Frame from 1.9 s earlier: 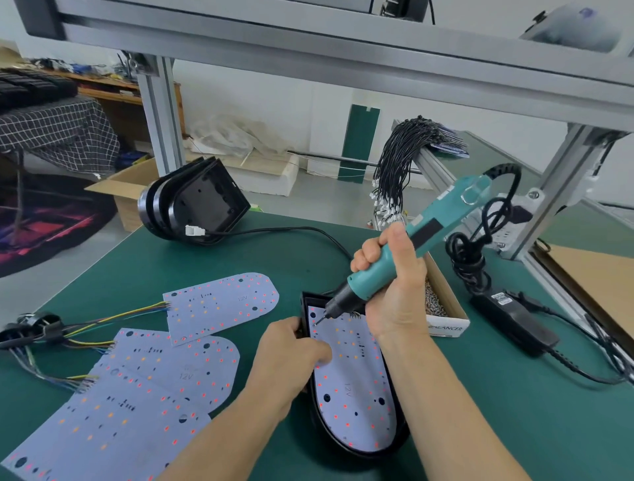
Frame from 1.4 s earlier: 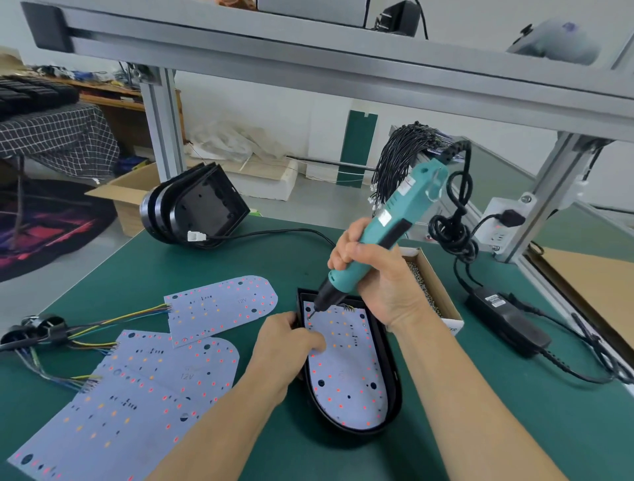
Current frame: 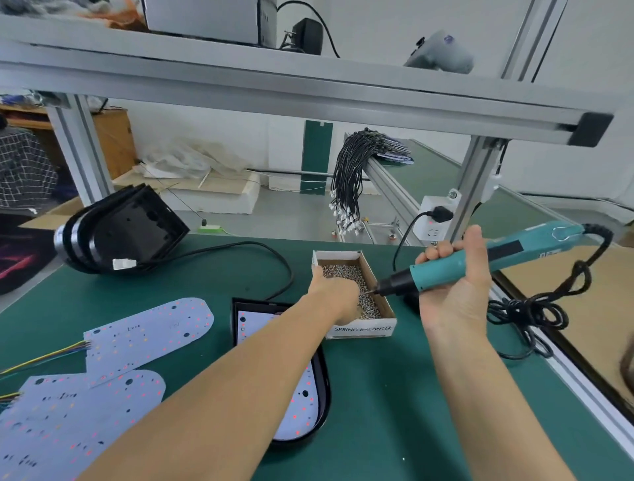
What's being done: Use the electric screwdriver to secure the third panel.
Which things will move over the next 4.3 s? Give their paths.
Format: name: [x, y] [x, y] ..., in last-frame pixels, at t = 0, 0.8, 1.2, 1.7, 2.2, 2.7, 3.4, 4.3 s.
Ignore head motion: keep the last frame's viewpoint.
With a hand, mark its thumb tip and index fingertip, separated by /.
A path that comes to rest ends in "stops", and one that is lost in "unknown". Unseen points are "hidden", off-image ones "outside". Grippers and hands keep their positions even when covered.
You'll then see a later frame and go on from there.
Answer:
teal electric screwdriver: [485, 258] [487, 252] [488, 252] [445, 246] [358, 247] [354, 247] [358, 243] [381, 275]
small silver screw: hidden hidden hidden hidden [218, 318] [227, 319] [250, 317] hidden
left hand: [350, 299]/[342, 307] [346, 303]/[349, 313] [349, 302]/[344, 307] [288, 291]/[291, 284] [201, 334]/[223, 313] [218, 338]/[242, 327] [240, 327]/[252, 330] [267, 308]/[278, 303]
right hand: [467, 225]/[459, 244] [474, 218]/[468, 238] [469, 221]/[463, 239] [462, 208]/[427, 232] [388, 215]/[346, 227] [378, 216]/[341, 229] [366, 219]/[340, 235] [407, 241]/[374, 259]

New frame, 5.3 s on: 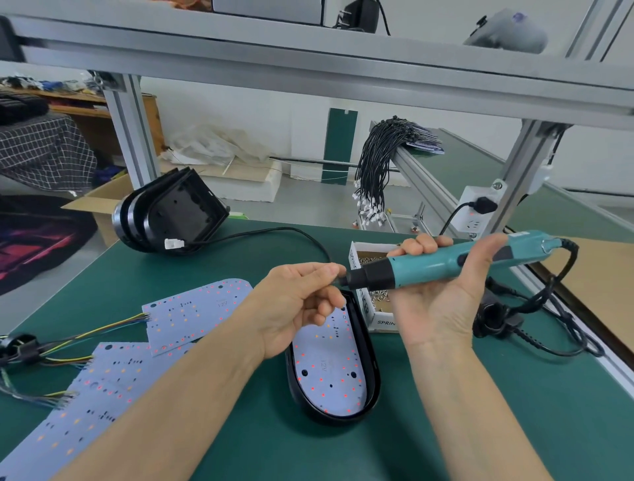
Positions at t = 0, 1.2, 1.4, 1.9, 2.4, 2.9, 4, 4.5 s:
small silver screw: hidden hidden [322, 284] [306, 287] [311, 288] [316, 290] hidden [314, 294]
left hand: [336, 269]/[348, 272] [315, 288]/[328, 279] [318, 275]/[322, 293] [306, 300]/[325, 284] [295, 293]/[310, 282] [314, 277]/[314, 296] [308, 301]/[313, 294] [311, 288]/[313, 295]
right hand: [507, 236]/[445, 242] [508, 222]/[455, 236] [507, 221]/[451, 235] [500, 216]/[445, 230] [489, 212]/[446, 233] [494, 214]/[448, 233] [511, 214]/[456, 232] [503, 216]/[450, 231]

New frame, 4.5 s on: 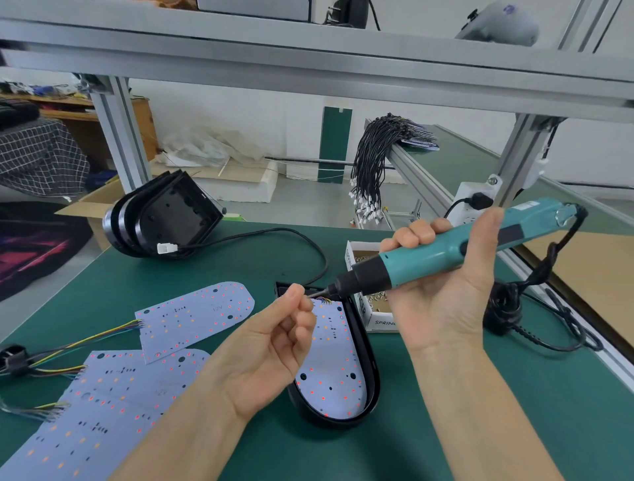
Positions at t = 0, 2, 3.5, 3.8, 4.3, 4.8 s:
teal electric screwdriver: [451, 249] [461, 259] [469, 308] [465, 309] stops
small silver screw: [307, 297] hidden [337, 358] [335, 360] [329, 368] [328, 370]
left hand: [305, 291]/[306, 298] [327, 274]/[327, 284] [359, 380]/[354, 366] [339, 363]/[348, 370] [342, 371]/[336, 385] [331, 369]/[320, 395]
right hand: [497, 212]/[444, 229] [482, 229]/[449, 246] [520, 270]/[466, 284] [512, 270]/[462, 285] [505, 274]/[456, 286] [499, 283]/[453, 291]

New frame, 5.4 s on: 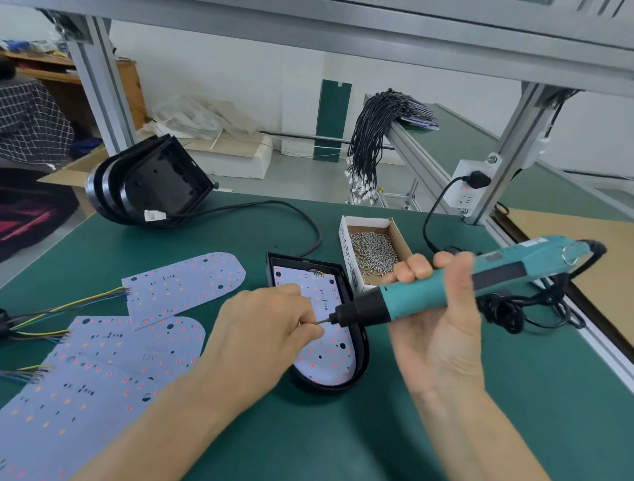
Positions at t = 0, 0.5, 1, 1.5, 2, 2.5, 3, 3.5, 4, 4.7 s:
teal electric screwdriver: [456, 284] [459, 287] [459, 286] [463, 287] [472, 295] [503, 289] [506, 285] [511, 294] [488, 267] [483, 267]
small silver screw: hidden hidden [318, 313] [317, 310] [344, 340] hidden hidden hidden [322, 306] [318, 306]
left hand: [322, 317]/[309, 332] [325, 310]/[308, 322] [320, 315]/[316, 326] [324, 323]/[333, 295] [271, 304]/[255, 285] [352, 338]/[354, 342] [349, 328]/[353, 328] [363, 341]/[358, 357] [325, 311]/[322, 318] [319, 314]/[324, 315]
right hand: [449, 255]/[441, 264] [402, 274]/[448, 265] [412, 267]/[452, 263] [414, 267]/[456, 261] [419, 287]/[459, 282] [446, 285]/[485, 277] [452, 274]/[494, 269] [455, 282]/[496, 276] [442, 258]/[479, 241] [438, 255]/[476, 239]

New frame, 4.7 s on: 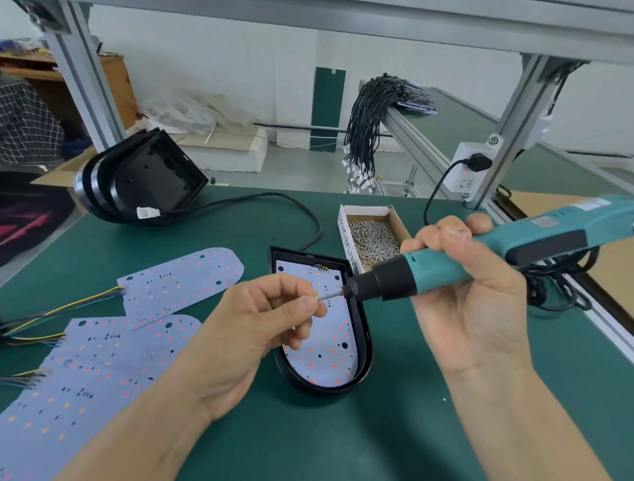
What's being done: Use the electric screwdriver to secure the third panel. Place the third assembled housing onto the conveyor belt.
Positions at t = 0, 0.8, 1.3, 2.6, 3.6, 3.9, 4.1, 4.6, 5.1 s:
teal electric screwdriver: [489, 251] [492, 249] [487, 262] [436, 257] [421, 254] [450, 246] [474, 245] [362, 330] [383, 335]
black housing with LED panel and cable: [323, 321] [323, 321] [323, 321] [323, 321] [323, 321] [314, 318] [277, 284] [281, 190] [402, 190]
small silver screw: [317, 299] [320, 294] [332, 292] [322, 353] [318, 358] hidden hidden hidden hidden
left hand: [319, 307]/[324, 308] [318, 304]/[325, 310] [345, 312]/[334, 299] [309, 341]/[299, 308] [296, 319]/[299, 306] [289, 321]/[292, 306] [262, 296]/[263, 277] [264, 215]/[264, 182] [272, 140]/[369, 181]
right hand: [442, 241]/[481, 222] [431, 240]/[477, 224] [443, 250]/[477, 233] [366, 288]/[400, 263] [392, 301]/[381, 266] [442, 262]/[427, 240] [474, 217]/[447, 238] [336, 351]/[374, 329] [407, 232]/[383, 208]

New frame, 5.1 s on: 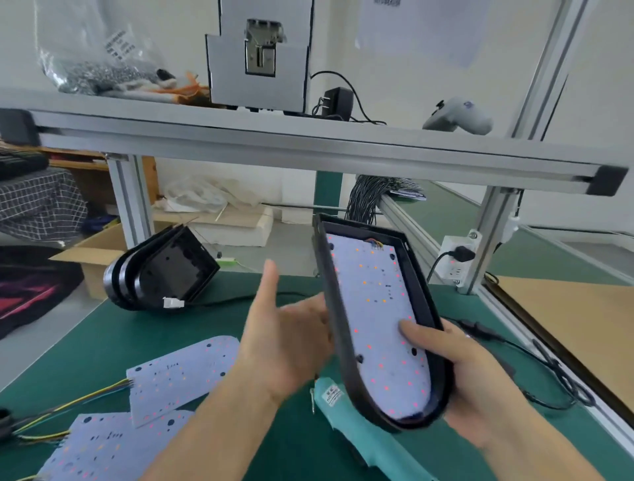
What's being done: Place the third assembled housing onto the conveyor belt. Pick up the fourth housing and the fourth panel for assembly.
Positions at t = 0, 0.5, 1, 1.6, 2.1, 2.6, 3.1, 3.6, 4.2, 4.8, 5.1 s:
black housing with LED panel and cable: [381, 321] [515, 359] [522, 298] outside outside outside outside hidden hidden hidden hidden
empty black housing: [178, 267] [178, 267] [178, 267] [178, 267] [178, 267] [178, 267] [178, 267] [178, 267] [175, 270] [241, 268] [267, 316]
left hand: [283, 258]/[362, 287] [297, 225]/[305, 217] [468, 330]/[509, 273] outside outside outside [445, 340]/[438, 300] [205, 292]/[194, 255] [150, 304]/[159, 299] [240, 316]/[235, 325] [265, 374]/[262, 372]
right hand: [394, 340]/[374, 313] [532, 378]/[494, 349] [537, 283]/[508, 298] outside outside outside [454, 329]/[459, 304] [308, 334]/[321, 305] [302, 348]/[310, 319] [369, 430]/[374, 375] [388, 412]/[396, 366]

